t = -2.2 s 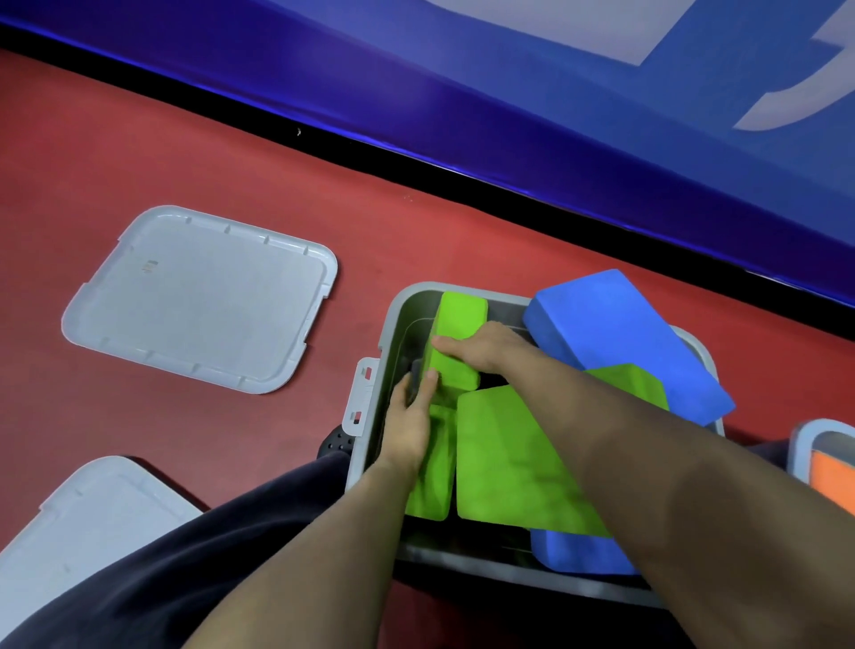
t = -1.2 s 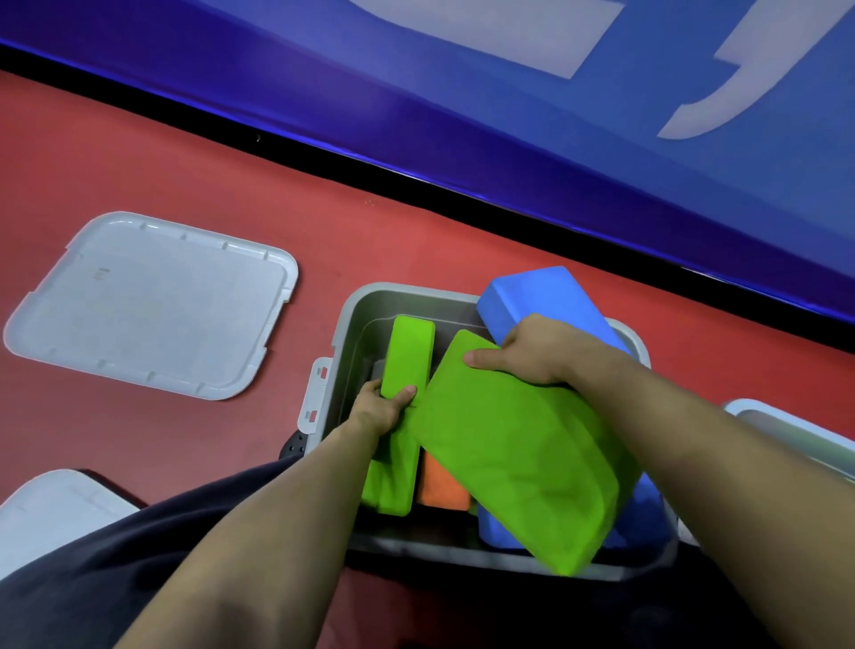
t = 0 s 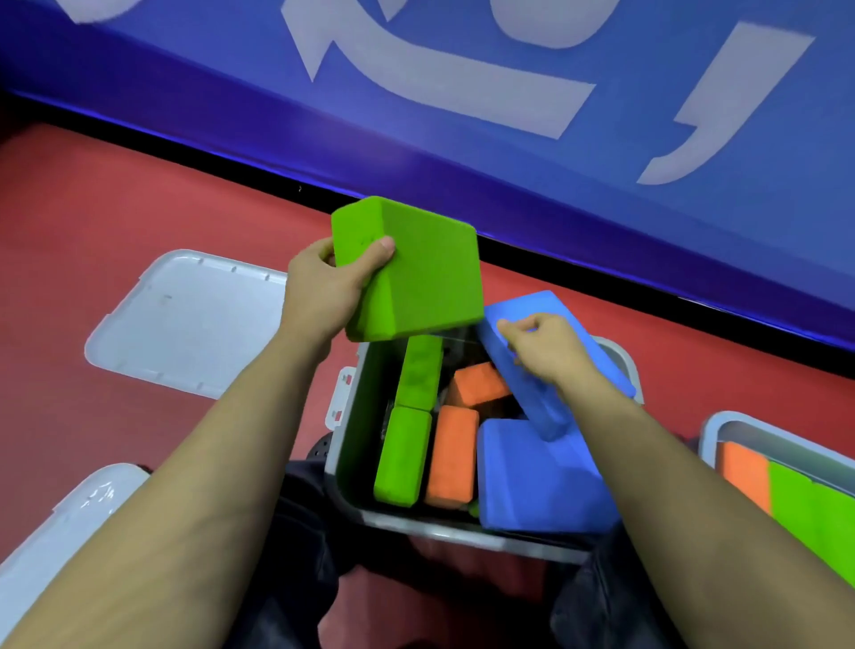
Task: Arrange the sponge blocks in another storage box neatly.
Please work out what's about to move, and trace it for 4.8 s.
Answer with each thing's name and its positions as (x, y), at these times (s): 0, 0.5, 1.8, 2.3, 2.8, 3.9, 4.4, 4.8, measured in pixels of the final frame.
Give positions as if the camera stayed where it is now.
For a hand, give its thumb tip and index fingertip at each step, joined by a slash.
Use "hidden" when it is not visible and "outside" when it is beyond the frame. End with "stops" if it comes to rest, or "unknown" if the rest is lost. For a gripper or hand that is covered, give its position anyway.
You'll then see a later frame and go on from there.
green sponge block: (409, 268) (389, 244) (394, 244) (396, 246) (400, 247) (403, 212) (393, 219) (408, 224)
blue sponge block: (557, 361) (557, 361) (557, 361) (557, 361) (557, 361) (495, 345) (378, 352) (392, 358)
left hand: (389, 243)/(376, 248) (378, 218)/(359, 231) (385, 216)/(370, 231) (386, 216)/(371, 234) (390, 217)/(371, 234) (371, 184)/(366, 218) (363, 190)/(362, 222) (380, 196)/(374, 223)
right hand: (498, 323)/(508, 350) (438, 422)/(465, 398) (430, 421)/(452, 408) unknown

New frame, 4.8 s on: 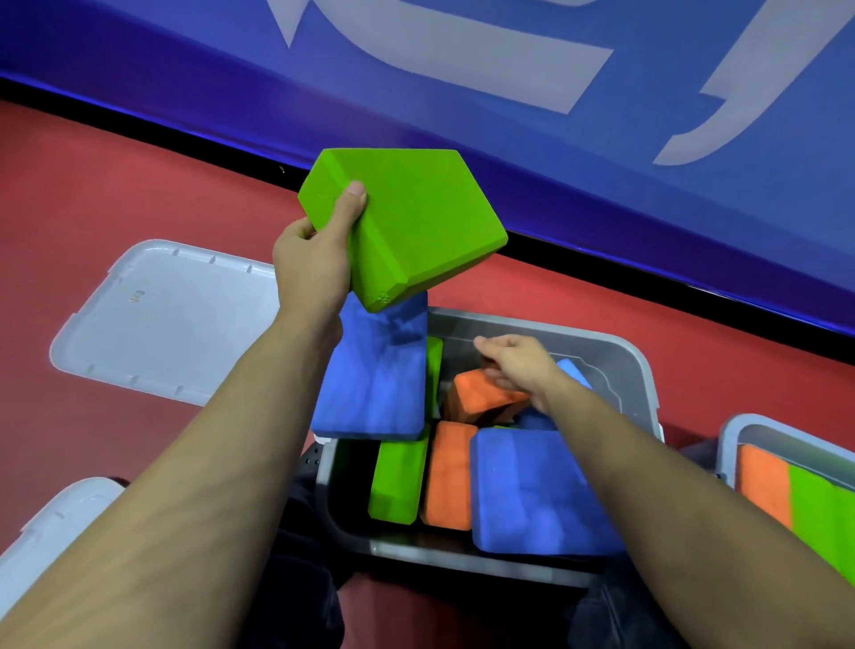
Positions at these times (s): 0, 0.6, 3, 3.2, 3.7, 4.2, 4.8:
green sponge block: (403, 222) (437, 241) (431, 238) (444, 235) (532, 273) (601, 322) (562, 340)
orange sponge block: (484, 395) (496, 383) (452, 378) stops
left hand: (368, 187)/(362, 218) (405, 204)/(390, 239) (400, 202)/(396, 234) (409, 202)/(407, 241) (443, 227)/(457, 243) (489, 298)/(473, 299) (472, 292)/(462, 301)
right hand: (471, 340)/(479, 352) (484, 352)/(499, 390) (429, 374)/(454, 373) (483, 330)/(488, 329) (642, 263)/(587, 279) (643, 286)/(630, 297) (536, 298)/(586, 292)

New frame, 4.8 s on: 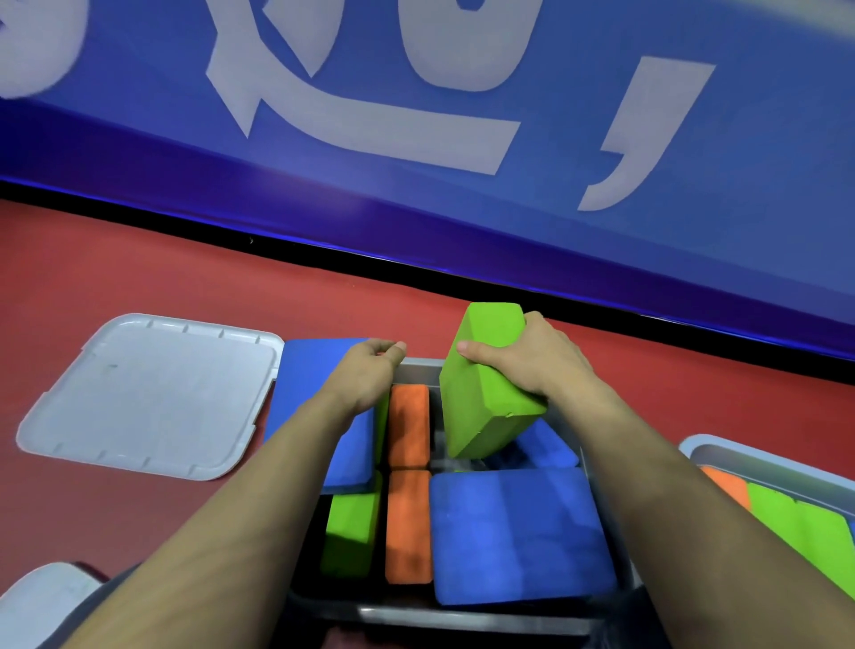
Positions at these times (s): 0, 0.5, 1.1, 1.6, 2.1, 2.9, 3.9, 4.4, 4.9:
green sponge block: (489, 379) (463, 404) (451, 408) (451, 413) (444, 421) (453, 427) stops
blue sponge block: (318, 408) (318, 408) (318, 412) (320, 409) (323, 409) (325, 413) (337, 412) stops
left hand: (403, 341)/(400, 349) (391, 346)/(389, 351) (388, 380)/(339, 344) (388, 426)/(329, 360) (385, 428)/(328, 362) (379, 427)/(320, 365) (372, 539)/(339, 522) (364, 518)/(339, 509) (363, 521)/(342, 504)
right hand: (454, 342)/(512, 331) (432, 373)/(497, 359) (417, 395)/(484, 360) (421, 403)/(474, 381) (415, 413)/(449, 405) (438, 427)/(489, 412) (389, 497)/(423, 483) (390, 497)/(430, 505) (395, 515)/(409, 522)

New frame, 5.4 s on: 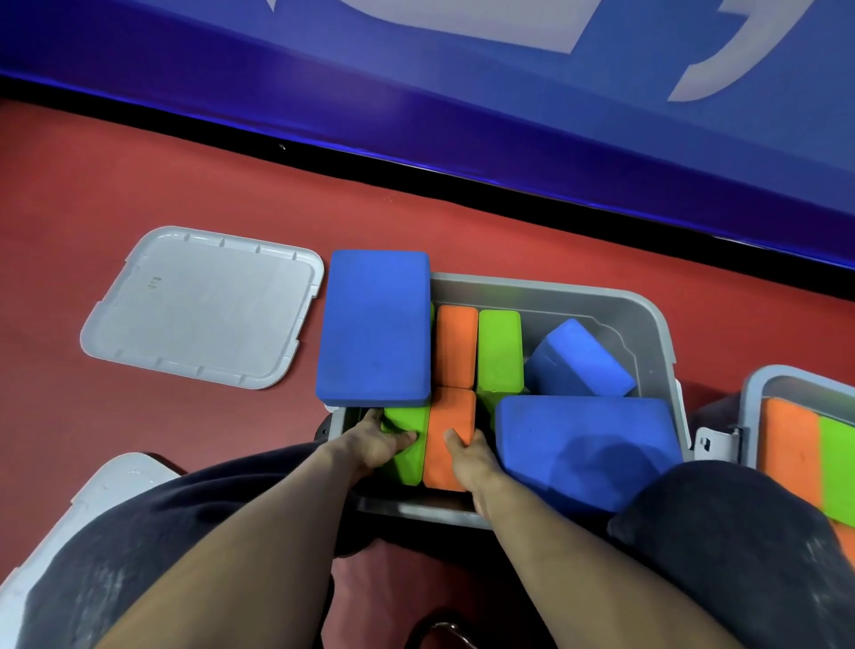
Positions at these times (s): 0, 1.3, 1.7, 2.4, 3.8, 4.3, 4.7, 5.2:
blue sponge block: (588, 451) (593, 460) (579, 385) (569, 321) stops
orange sponge block: (449, 439) (484, 441) stops
green sponge block: (521, 394) (521, 394) (521, 394) (521, 394) (512, 446) (499, 446) stops
blue sponge block: hidden hidden (595, 452) (595, 452) (595, 452) (595, 452) (595, 452) (577, 445)
left hand: (422, 435)/(394, 413) (534, 421)/(513, 424) (540, 355)/(495, 337) (514, 352)/(493, 312) (468, 479)/(464, 405) (470, 478)/(464, 404) (471, 477)/(463, 403) (498, 446)/(472, 385)
right hand: (449, 428)/(467, 431) (611, 418)/(647, 396) (617, 353)/(667, 357) (606, 325)/(633, 315) (494, 434)/(522, 446) (474, 429)/(499, 440) (476, 431)/(502, 438) (570, 443)/(613, 441)

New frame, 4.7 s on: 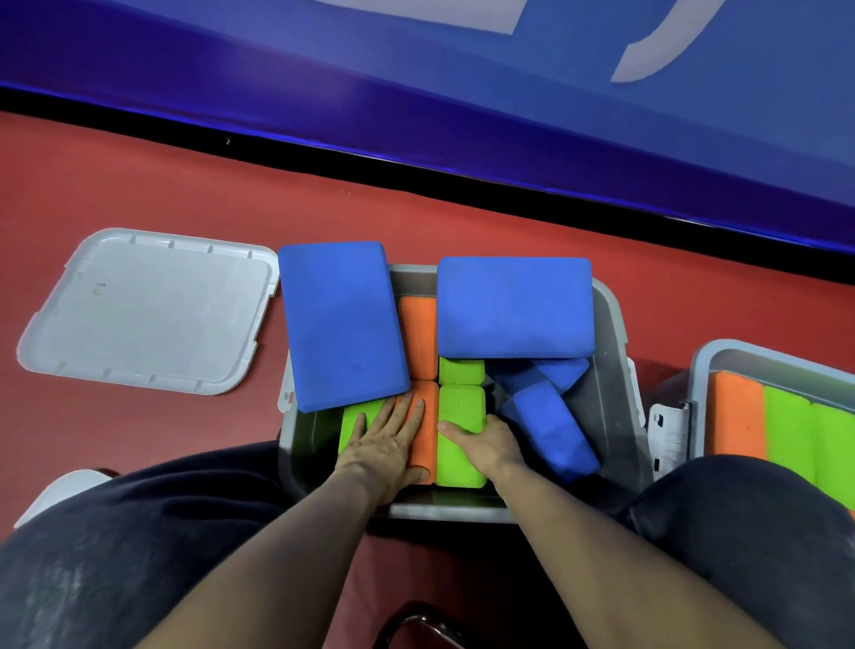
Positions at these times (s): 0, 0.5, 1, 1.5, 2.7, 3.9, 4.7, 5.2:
blue sponge block: (514, 308) (514, 308) (514, 308) (514, 308) (514, 314) (642, 419) (645, 444) (649, 447)
blue sponge block: (550, 428) (537, 429) (524, 429) (505, 436) (504, 443) (504, 443) (504, 443) (505, 435)
left hand: (430, 469)/(420, 395) (455, 436)/(427, 377) (477, 448)/(464, 385) (476, 449)/(463, 386) (487, 346)/(435, 334) (637, 389)/(585, 356) (552, 394)/(529, 378) (515, 438)/(498, 388)
right hand: (432, 422)/(463, 428) (527, 428)/(570, 423) (517, 412)/(545, 432) (487, 417)/(515, 423) (566, 318)/(562, 337) (647, 374)/(665, 340) (623, 403)/(649, 366) (625, 406)/(649, 369)

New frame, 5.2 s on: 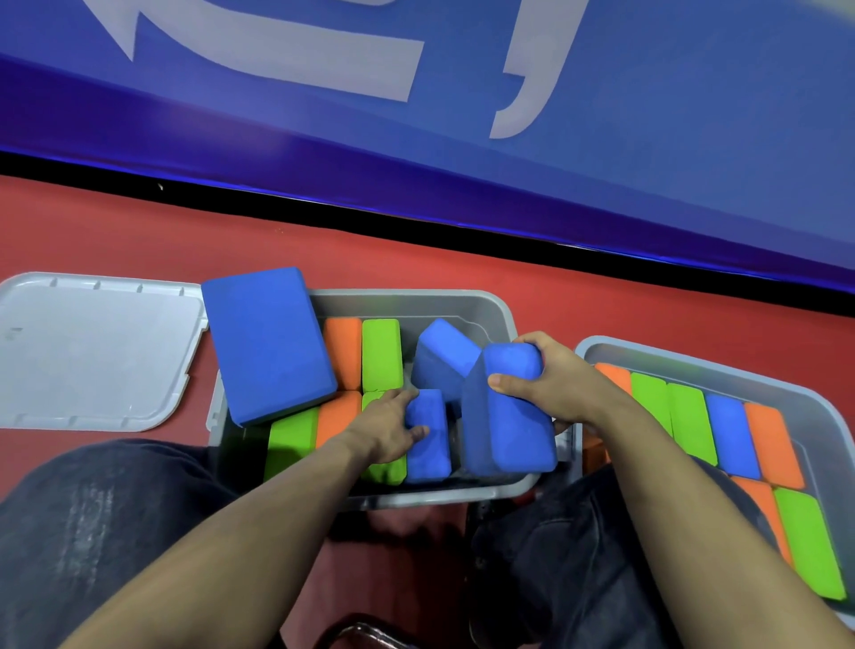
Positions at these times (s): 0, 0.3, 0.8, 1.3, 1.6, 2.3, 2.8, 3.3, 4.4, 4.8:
blue sponge block: (508, 409) (499, 418) (479, 433) (470, 432) stops
blue sponge block: (446, 355) (446, 355) (446, 355) (446, 355) (446, 355) (432, 322) (432, 325) (427, 305) (411, 300) (409, 310)
left hand: (424, 429)/(411, 389) (421, 434)/(408, 392) (424, 451)/(413, 392) (420, 459)/(407, 387) (416, 463)/(410, 389) (418, 461)/(402, 376) (425, 445)/(387, 369) stops
right hand: (490, 381)/(511, 352) (483, 387)/(503, 359) (461, 413)/(481, 380) (450, 414)/(463, 386) (447, 412)/(452, 385) (451, 352)/(469, 351) (441, 366)/(471, 338) (431, 345)/(460, 329) (401, 338)/(432, 347) (415, 354)/(430, 354)

